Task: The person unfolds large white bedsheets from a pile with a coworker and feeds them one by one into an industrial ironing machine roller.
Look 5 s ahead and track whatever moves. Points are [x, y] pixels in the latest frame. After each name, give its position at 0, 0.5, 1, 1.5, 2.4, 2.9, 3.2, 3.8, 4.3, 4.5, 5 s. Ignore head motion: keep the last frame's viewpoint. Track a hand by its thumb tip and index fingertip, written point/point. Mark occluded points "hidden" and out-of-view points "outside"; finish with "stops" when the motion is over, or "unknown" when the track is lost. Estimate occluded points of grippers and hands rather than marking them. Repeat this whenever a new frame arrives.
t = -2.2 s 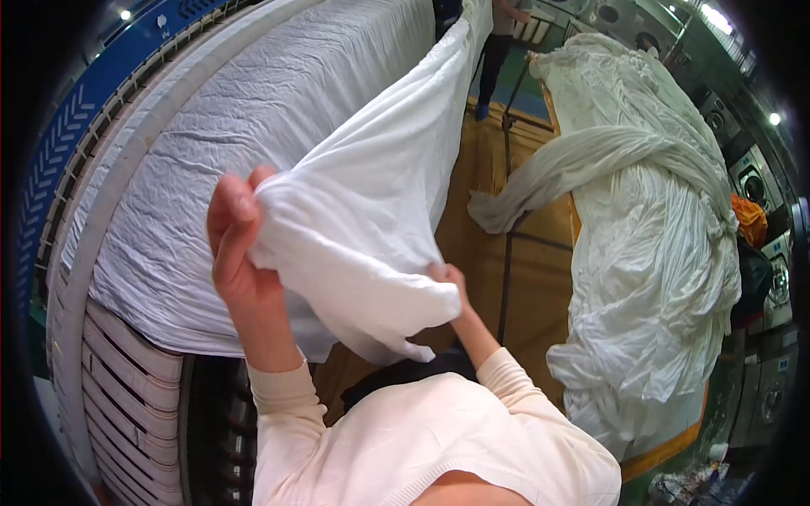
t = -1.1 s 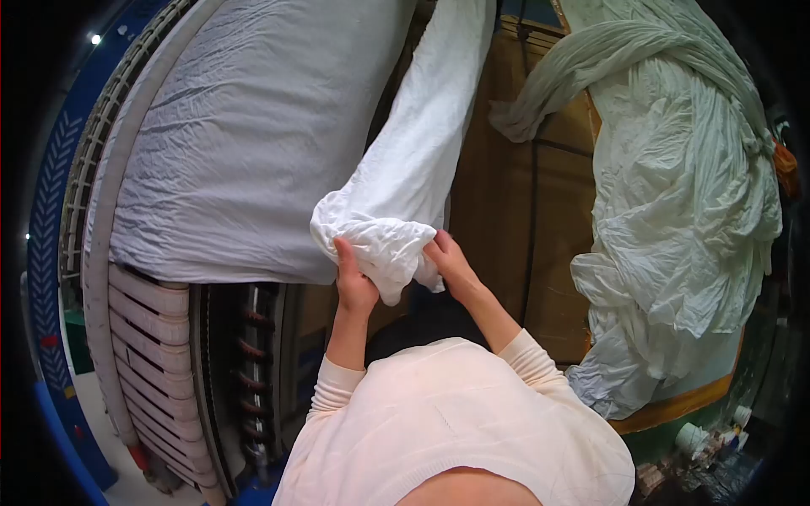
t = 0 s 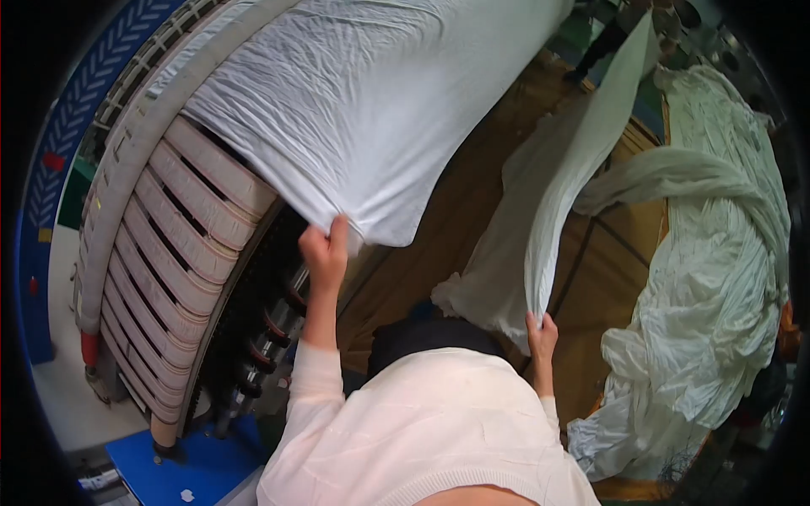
white bedsheet: [380, 89] [341, 86] [355, 83] [370, 54] [370, 54] [208, 1] outside outside outside outside hidden
white bedsheet: [551, 202] [556, 205] [573, 166] [588, 76] [388, 67] [274, 63] [246, 38] [264, 24] [336, 41] [362, 52] [477, 57]
left hand: [344, 216]/[340, 224] [288, 249]/[279, 234] [297, 256]/[299, 269] [515, 249]/[517, 212] [197, 99]/[206, 128] [145, 95]/[135, 101] [157, 98]/[154, 99] [135, 101]/[125, 99] [176, 63]/[172, 65] [263, 175]/[256, 182] [331, 202]/[325, 192]
right hand: [531, 313]/[536, 319] [582, 314]/[584, 325] [584, 279]/[590, 273] [526, 198]/[537, 193] [341, 211]/[328, 170] [287, 210]/[256, 158] [262, 219]/[241, 155] [250, 200]/[229, 163] [252, 154]/[248, 155] [364, 201]/[359, 212] [479, 244]/[473, 254]

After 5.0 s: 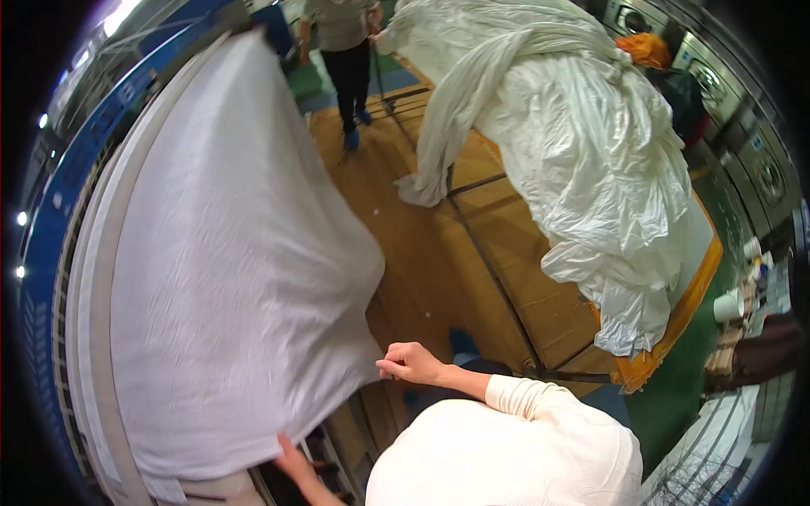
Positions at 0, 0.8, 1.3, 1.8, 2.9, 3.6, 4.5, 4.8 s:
white bedsheet: [234, 266] [218, 287] stops
white bedsheet: [487, 63] [540, 25] [511, 4] [458, 68] [410, 124] [377, 143] [399, 176] [417, 159]
left hand: [279, 433]/[270, 427] [373, 331]/[369, 336] [384, 309]/[387, 308] [471, 162]/[438, 133] [406, 215]/[394, 197] [389, 200]/[354, 184] [328, 238]/[330, 233] [407, 259]/[380, 243]
right hand: [381, 366]/[386, 372] [614, 52]/[616, 36] [577, 29]/[582, 24] [426, 87]/[417, 95] [489, 140]/[474, 143] [434, 186]/[429, 192] [455, 206]/[444, 206] [455, 214]/[458, 219]

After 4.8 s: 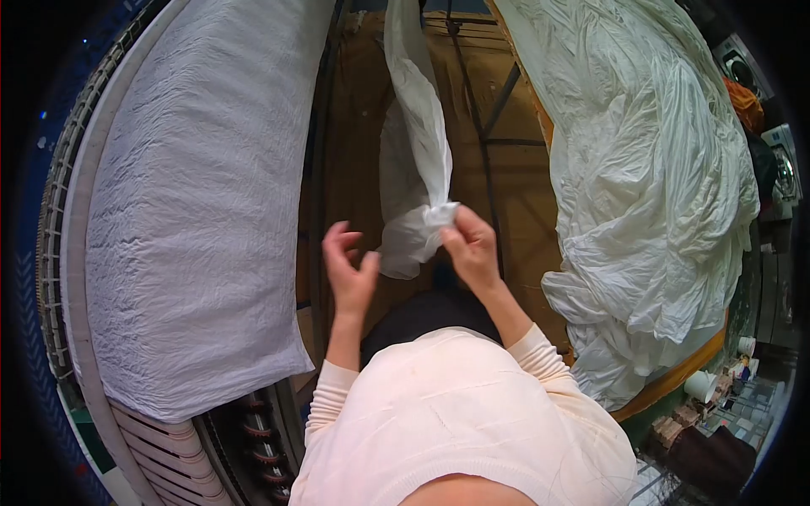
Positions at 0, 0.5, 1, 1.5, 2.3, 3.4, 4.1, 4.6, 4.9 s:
white bedsheet: [418, 139] [397, 130] [366, 194] [248, 311] [222, 225] [198, 285] [213, 280] [177, 232] [177, 232]
left hand: [374, 255]/[347, 226] [355, 207]/[375, 208] [278, 310]/[292, 316] [167, 414]/[169, 406] [129, 398]/[121, 396] [171, 428]/[161, 423] [281, 371]/[280, 360] [310, 342]/[313, 336] [342, 313]/[341, 314]
right hand: [446, 228]/[448, 236] [413, 266]/[431, 225] [462, 300]/[467, 284] [371, 383]/[367, 378] [266, 411]/[254, 407] [395, 329]/[399, 324] [324, 347]/[329, 352] [411, 283]/[414, 278] [707, 159]/[723, 163]

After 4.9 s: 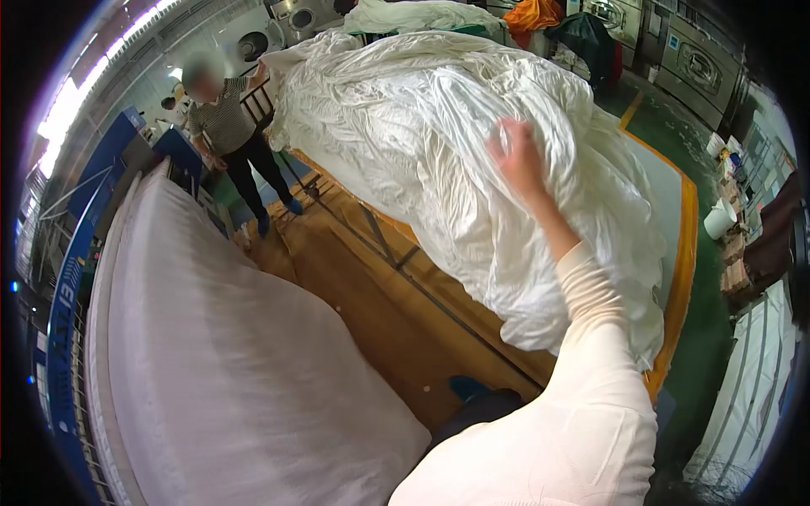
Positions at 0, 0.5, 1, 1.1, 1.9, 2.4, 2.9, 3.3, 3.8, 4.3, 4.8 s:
white bedsheet: [462, 76] [431, 40] [319, 163] [303, 196] [218, 365] [240, 396] [303, 359] [292, 401] [283, 404] [308, 419] [315, 426]
left hand: [370, 478]/[373, 478] [343, 401]/[347, 399] [353, 294]/[331, 288] [354, 313]/[349, 304] outside outside outside [382, 490]/[337, 489] [333, 495]/[329, 487] outside [317, 496]/[325, 476]
right hand: [488, 140]/[502, 122] [523, 10]/[528, 2] [319, 242]/[305, 227] [337, 262]/[329, 255] [326, 372]/[325, 411] [345, 350]/[321, 357] [365, 447]/[346, 431] [340, 432]/[338, 422] [369, 410]/[345, 416] [364, 352]/[360, 344] [380, 467]/[371, 468]

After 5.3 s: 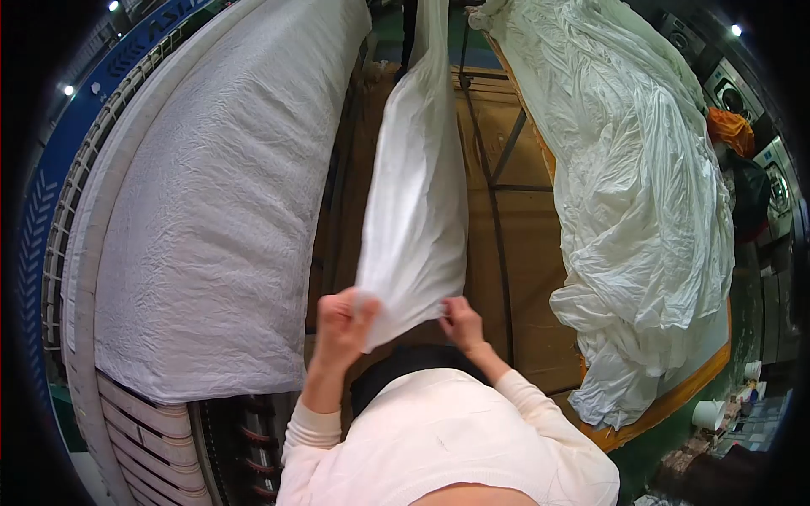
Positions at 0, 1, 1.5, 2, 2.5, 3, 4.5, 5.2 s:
white bedsheet: [415, 196] [344, 253] [276, 307] [246, 256] [218, 259] [244, 241] [270, 146] [270, 146]
white bedsheet: hidden hidden hidden hidden hidden hidden [688, 93] [672, 54]
left hand: [374, 301]/[377, 311] [305, 337]/[305, 339] [174, 387]/[175, 383] [135, 393]/[135, 396] [137, 370]/[116, 353] [130, 385]/[113, 379] [374, 306]/[365, 307] [387, 323]/[382, 328]
right hand: [446, 318]/[445, 301] [470, 326]/[481, 331] [373, 374]/[374, 365] [314, 423]/[302, 412] [279, 426]/[265, 415] [326, 409]/[326, 404] [727, 171]/[730, 169] unknown

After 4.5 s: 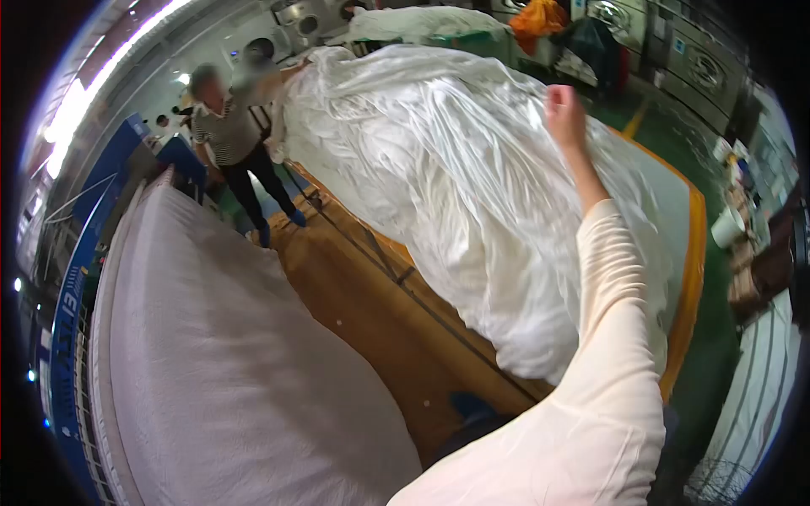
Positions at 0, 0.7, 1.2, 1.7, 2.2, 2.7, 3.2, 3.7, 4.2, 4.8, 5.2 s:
white bedsheet: [443, 70] [388, 56] [278, 284] [236, 322] [271, 365] [268, 391] [287, 390] [318, 386] [277, 403] [289, 364] [313, 378]
left hand: [361, 488]/[358, 489] [381, 491]/[383, 494] [341, 382]/[324, 368] [313, 419]/[304, 404] [244, 480]/[244, 450] [251, 475]/[257, 453] [266, 454]/[273, 428] [409, 423]/[421, 413] [292, 467]/[324, 453] [306, 434]/[305, 418] [316, 461]/[314, 440]
right hand: [550, 97]/[552, 90] outside [291, 354]/[285, 367] [282, 374]/[277, 368] [375, 382]/[372, 378] [359, 452]/[357, 453] [410, 408]/[415, 409] [389, 313]/[397, 270] [353, 444]/[350, 450] [372, 447]/[366, 408] [409, 378]/[405, 375]

